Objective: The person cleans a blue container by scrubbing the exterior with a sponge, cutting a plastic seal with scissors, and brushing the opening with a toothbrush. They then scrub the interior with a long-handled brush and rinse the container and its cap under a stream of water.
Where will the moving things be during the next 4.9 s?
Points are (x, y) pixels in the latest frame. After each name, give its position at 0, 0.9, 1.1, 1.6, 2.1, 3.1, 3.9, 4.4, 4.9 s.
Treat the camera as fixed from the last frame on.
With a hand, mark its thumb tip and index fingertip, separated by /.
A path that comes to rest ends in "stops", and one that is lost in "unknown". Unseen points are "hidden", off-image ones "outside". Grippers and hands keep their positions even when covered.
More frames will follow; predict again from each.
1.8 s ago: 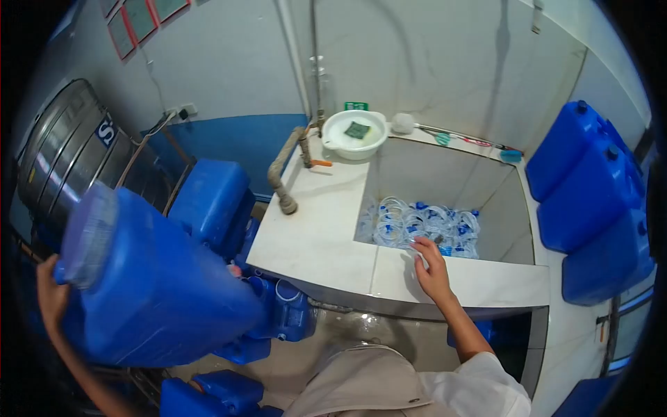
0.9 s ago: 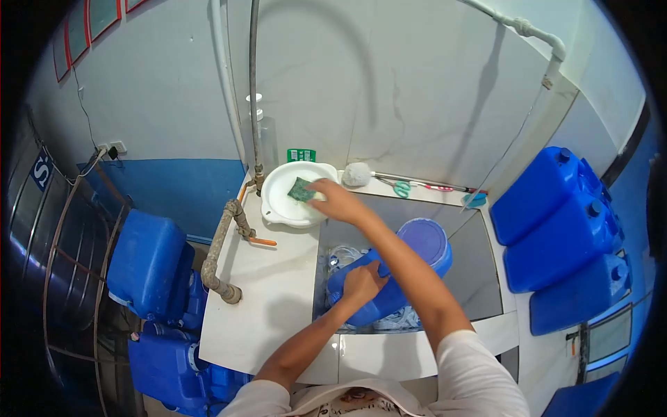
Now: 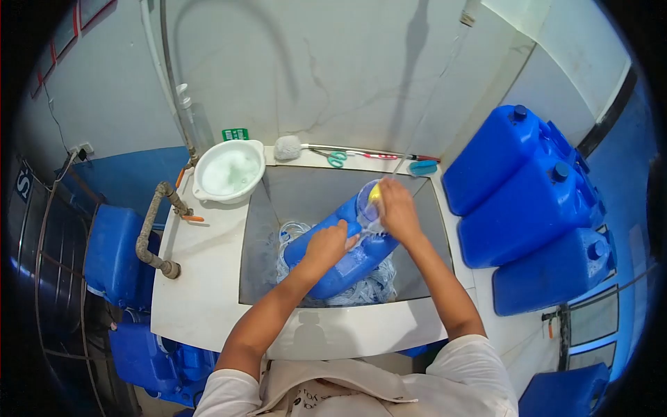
blue plastic water container: (339, 252) (340, 242) (332, 237) (335, 229) (336, 228) (318, 237) (317, 238) (336, 239) (337, 229)
yellow and green sponge: (376, 194) (363, 167) (354, 192) (333, 233) (311, 258) (331, 260) (366, 241) (357, 190) (369, 229)
small blue screw cap: hidden hidden hidden hidden (285, 264) (269, 280) (266, 281) (288, 225) (311, 172)
large round purple-blue lid: (373, 204) (359, 198) (328, 175) (322, 174) (312, 175) (274, 195) (273, 196) (339, 224) (304, 263)
large white-blue plastic seal band: hidden (360, 221) (331, 192) (328, 190) (322, 185) (281, 198) (279, 199) (359, 233) (322, 268)
left hand: (359, 236)/(343, 233) (338, 228)/(316, 227) (324, 206)/(310, 214) (319, 202)/(305, 214) (308, 201)/(304, 216) (273, 220)/(273, 236) (270, 220)/(269, 237) (304, 228)/(299, 240) (313, 201)/(299, 190)
right hand: (380, 202)/(383, 182) (362, 176)/(361, 176) (345, 203)/(355, 191) (336, 245)/(333, 235) (318, 276)/(310, 268) (329, 266)/(332, 248) (358, 238)/(366, 241) (364, 187)/(353, 193) (361, 224)/(359, 221)

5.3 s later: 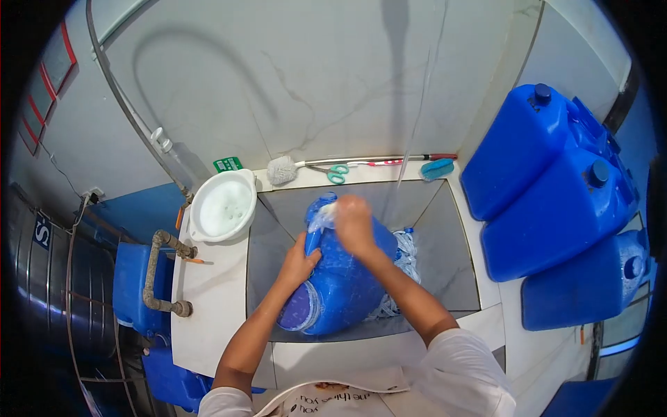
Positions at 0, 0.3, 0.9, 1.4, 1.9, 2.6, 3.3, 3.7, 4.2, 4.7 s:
blue plastic water container: (342, 271) (345, 271) (344, 273) (328, 269) (320, 266) (344, 264) (331, 280) (324, 279) (351, 272) (361, 266)
yellow and green sponge: (330, 211) (339, 208) (342, 214) (314, 256) (340, 253) (387, 228) (351, 225) (224, 191) (218, 210) (218, 210)
small blue screw cap: (327, 198) (335, 208) (352, 229) (276, 213) (284, 208) (279, 226) hidden hidden hidden hidden
large round purple-blue lid: (298, 306) (299, 305) (273, 295) (277, 305) (283, 304) (367, 266) (333, 223) (325, 217) (364, 209) (376, 199)
large white-blue plastic seal band: (314, 311) (316, 309) (288, 308) (286, 306) (296, 304) (374, 292) (337, 246) (347, 224) (367, 232) (377, 221)
left hand: (320, 250)/(311, 235) (327, 248)/(316, 233) (326, 268)/(319, 247) (280, 245)/(279, 247) (286, 239)/(283, 239) (322, 248)/(316, 229) (313, 267)/(300, 259) (310, 267)/(297, 266) (345, 253)/(330, 250) (356, 239)/(343, 235)
right hand: (330, 215)/(329, 208) (347, 212)/(347, 209) (347, 199)/(332, 209) (319, 267)/(320, 247) (339, 262)/(337, 248) (389, 238)/(386, 225) (358, 234)/(349, 230) (228, 210)/(220, 196) (397, 172)/(392, 176) (398, 170)/(393, 178)

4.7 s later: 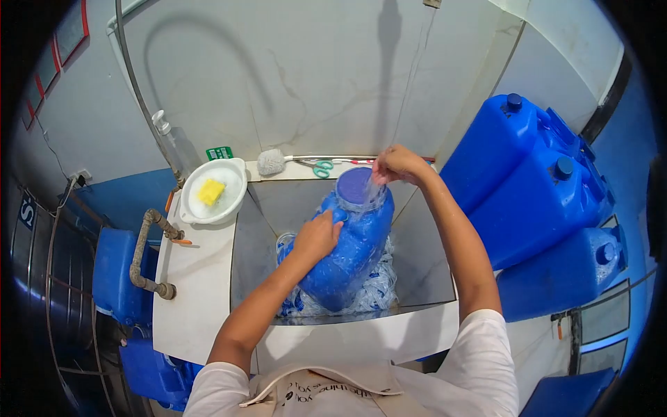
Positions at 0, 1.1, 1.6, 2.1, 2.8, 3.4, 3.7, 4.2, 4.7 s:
blue plastic water container: (344, 248) (361, 229) (338, 244) (360, 235) (364, 254) (366, 256) (366, 261) (374, 271) (375, 281)
small blue screw cap: hidden (319, 186) (313, 191) (306, 196) (309, 219) (311, 242) (312, 257) (308, 257) (291, 227)
large round purple-blue lid: (360, 187) (403, 185) (356, 188) (401, 190) (421, 247) (422, 242) (422, 252) (430, 263) hidden
large white-blue plastic seal band: (360, 206) (403, 194) (356, 206) (398, 206) hidden hidden hidden hidden hidden
left hand: (341, 222)/(328, 219) (372, 187)/(373, 181) (334, 220)/(324, 208) (369, 194)/(365, 184) (323, 229)/(314, 224) (320, 251)/(307, 231) (318, 260)/(301, 261) (317, 256)/(305, 257) (304, 228)/(298, 228)
right hand: (380, 162)/(376, 169) (373, 160)/(369, 167) (381, 163)/(379, 168) (381, 152)/(371, 155) (351, 231)/(362, 238) (355, 234)/(366, 242) (354, 248)/(367, 254) (372, 265)/(386, 270) (331, 183)/(331, 178)

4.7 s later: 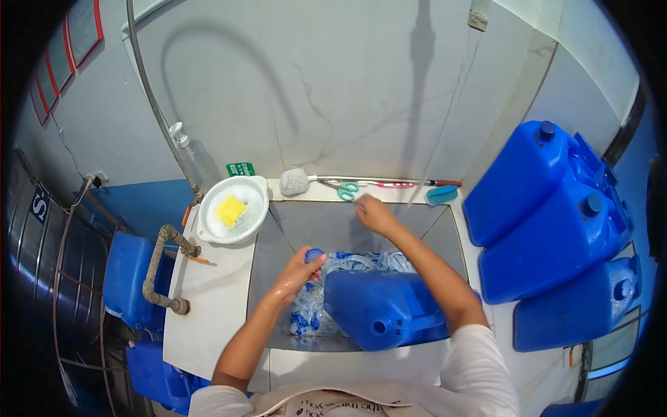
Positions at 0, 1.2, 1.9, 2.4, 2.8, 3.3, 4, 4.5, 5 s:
blue plastic water container: (391, 308) (391, 308) (391, 308) (391, 308) (391, 308) (391, 308) (391, 308) (391, 308) (329, 316)
teal-handled scissors: (343, 190) (369, 285) (365, 290) (359, 295) (354, 301) (359, 268) (379, 255) (472, 278) (393, 318)
small blue screw cap: (314, 256) (324, 248) (326, 250) (329, 253) (329, 257) (334, 276) (334, 269) (231, 277) (232, 282)
large round purple-blue lid: hidden (466, 313) (466, 313) (466, 313) (466, 313) (466, 313) (466, 313) (466, 313) (376, 323)
small blue printed plastic seal: (314, 259) (324, 248) (325, 250) (329, 253) (329, 257) (337, 275) (361, 266) hidden hidden
large white-blue plastic seal band: hidden (452, 312) (452, 312) (452, 312) (452, 312) (452, 312) (452, 312) (452, 312) (418, 320)
left hand: (328, 258)/(321, 257) (333, 257)/(327, 249) (334, 259)/(331, 252) (336, 262)/(333, 251) (336, 267)/(334, 255) (342, 281)/(339, 271) (340, 280)/(337, 267) (232, 273)/(224, 268) (371, 319)/(376, 305)
right hand: (357, 209)/(357, 203) (380, 266)/(370, 304) (373, 270)/(364, 308) (363, 287)/(356, 313) (351, 301)/(354, 319) (346, 277)/(357, 266) (368, 262)/(374, 255) (466, 285)/(474, 280) (382, 318)/(395, 304)

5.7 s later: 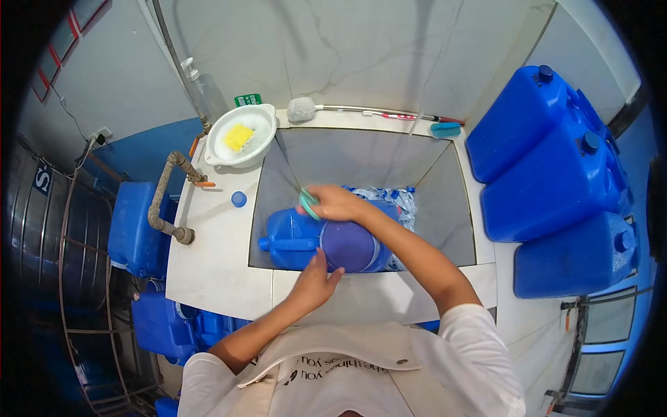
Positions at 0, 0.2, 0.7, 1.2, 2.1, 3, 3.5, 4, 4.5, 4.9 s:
teal-handled scissors: (305, 199) (337, 150) (351, 210) (398, 184) (335, 211) (350, 207) (354, 204) (380, 177) (358, 201) (381, 183)
large round purple-blue lid: (347, 246) (355, 241) (345, 241) (348, 243) (298, 182) (312, 180) (320, 183) (335, 166) (329, 183) (325, 186)
large white-blue plastic seal band: (373, 248) (375, 238) (372, 253) (373, 236) (293, 167) (309, 163) (315, 166) (364, 149) (320, 156) (316, 159)
left hand: (342, 272)/(324, 248) (367, 250)/(353, 217) (363, 275)/(354, 260) (332, 241)/(314, 236) (300, 178)/(290, 169) (316, 175)/(309, 164) (324, 179)/(315, 167) (322, 177)/(320, 165) (329, 164)/(323, 155) (330, 169)/(323, 158)
right hand: (302, 219)/(313, 209) (325, 147)/(319, 153) (338, 214)/(341, 207) (397, 181)/(383, 176) (339, 204)/(333, 232) (362, 194)/(347, 230) (367, 191)/(352, 228) (368, 175)/(373, 168) (365, 196)/(352, 225) (394, 172)/(371, 200)

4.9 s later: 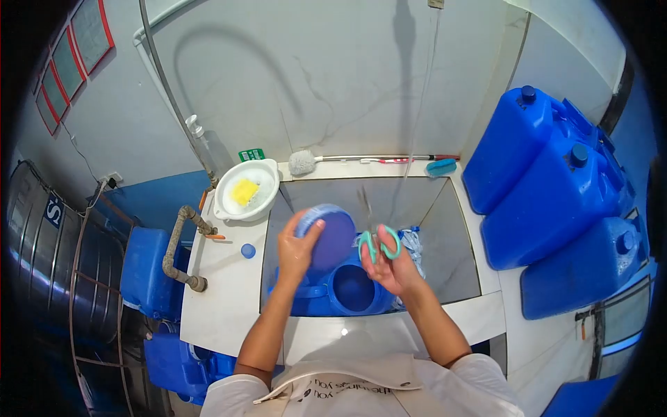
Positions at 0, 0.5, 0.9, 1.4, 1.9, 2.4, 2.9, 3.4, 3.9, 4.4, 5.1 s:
yellow and green sponge: (245, 192) (245, 192) (245, 192) (245, 192) (245, 192) (245, 192) (245, 192) (245, 192) (245, 192) (238, 198) (334, 183)
teal-handled scissors: (374, 236) (395, 221) (362, 249) (367, 252) (361, 221) (351, 211) (436, 204) (358, 202) (334, 166) (340, 168) (340, 168)
large round purple-blue lid: (326, 238) (341, 246) (329, 229) (329, 232) (342, 245) (341, 235) (343, 222) (299, 231) (304, 236) (295, 239) (329, 212)
large white-blue plastic seal band: (316, 214) (336, 226) (322, 208) (323, 211) (331, 222) (337, 224) (401, 219) hidden hidden hidden hidden
left hand: (327, 225)/(321, 215) (340, 237)/(329, 226) (327, 220)/(317, 208) (327, 224)/(319, 210) (339, 233)/(334, 221) (350, 239)/(342, 224) (328, 232)/(322, 210) (294, 232)/(292, 226) (302, 236)/(300, 233) (298, 242)/(291, 231) (330, 224)/(327, 201)
right hand: (385, 225)/(366, 251) (407, 211)/(385, 229) (378, 237)/(356, 272) (378, 244)/(361, 277) (369, 232)/(372, 215) (361, 220)/(359, 208) (435, 212)/(440, 211) (363, 210)/(372, 203) (341, 165)/(342, 164) (240, 204)/(235, 191) (334, 201)/(333, 191)

